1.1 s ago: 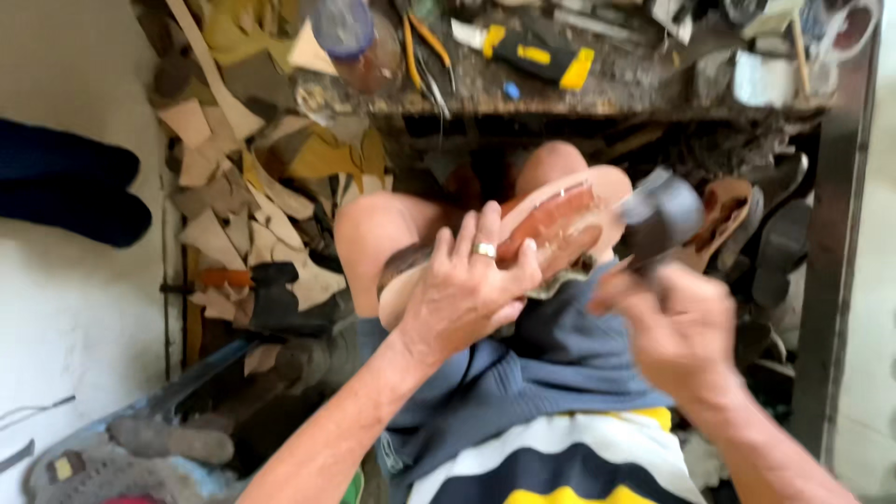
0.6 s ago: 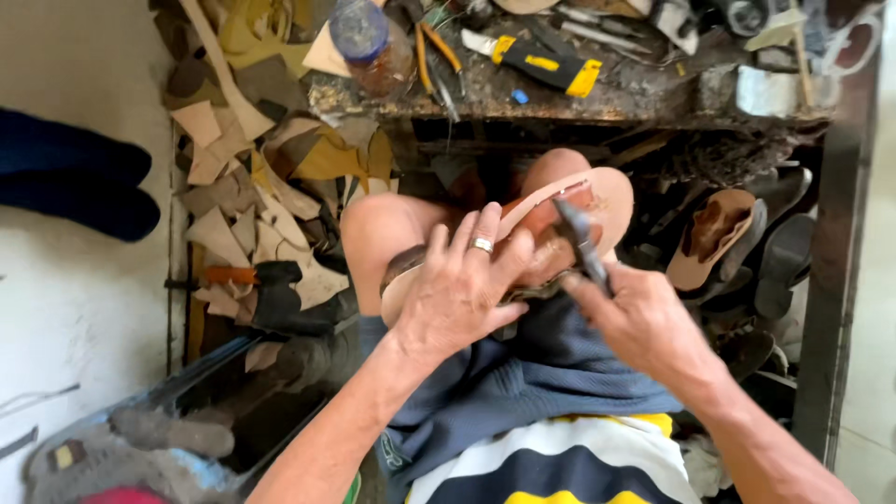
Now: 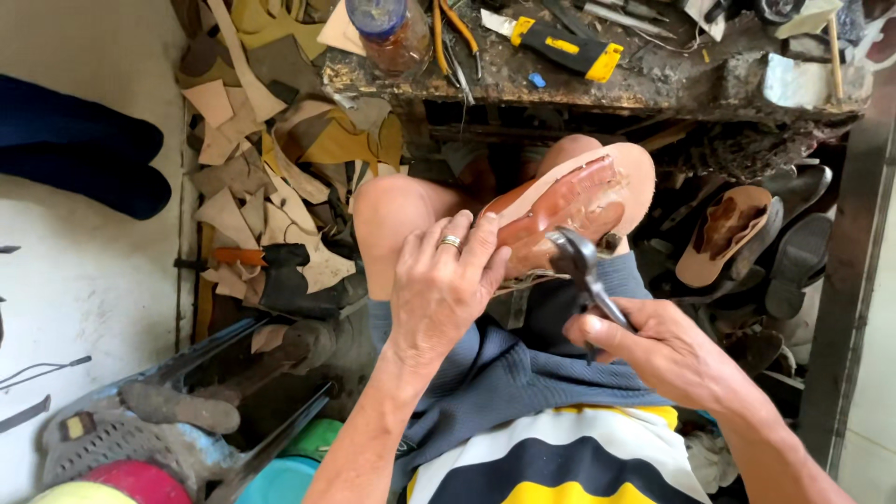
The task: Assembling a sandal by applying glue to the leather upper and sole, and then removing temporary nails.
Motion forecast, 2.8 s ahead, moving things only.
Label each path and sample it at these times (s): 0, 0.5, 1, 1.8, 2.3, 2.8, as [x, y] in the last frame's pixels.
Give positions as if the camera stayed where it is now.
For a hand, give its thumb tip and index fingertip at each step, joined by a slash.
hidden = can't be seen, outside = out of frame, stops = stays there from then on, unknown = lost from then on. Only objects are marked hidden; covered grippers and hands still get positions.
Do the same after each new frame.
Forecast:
dark metal cobbler's pincers: [592, 284] [580, 281] [573, 271] [573, 264] [558, 268] [559, 276]
left hand: [502, 243]/[491, 214] [507, 249]/[488, 217] [490, 281]/[470, 209] [465, 289]/[473, 193] [440, 278]/[460, 186] [450, 291]/[468, 194]
right hand: [583, 321]/[572, 340] [568, 309]/[583, 350] [552, 295]/[576, 331] [552, 284]/[563, 315] [536, 288]/[548, 321] [536, 300]/[545, 337]

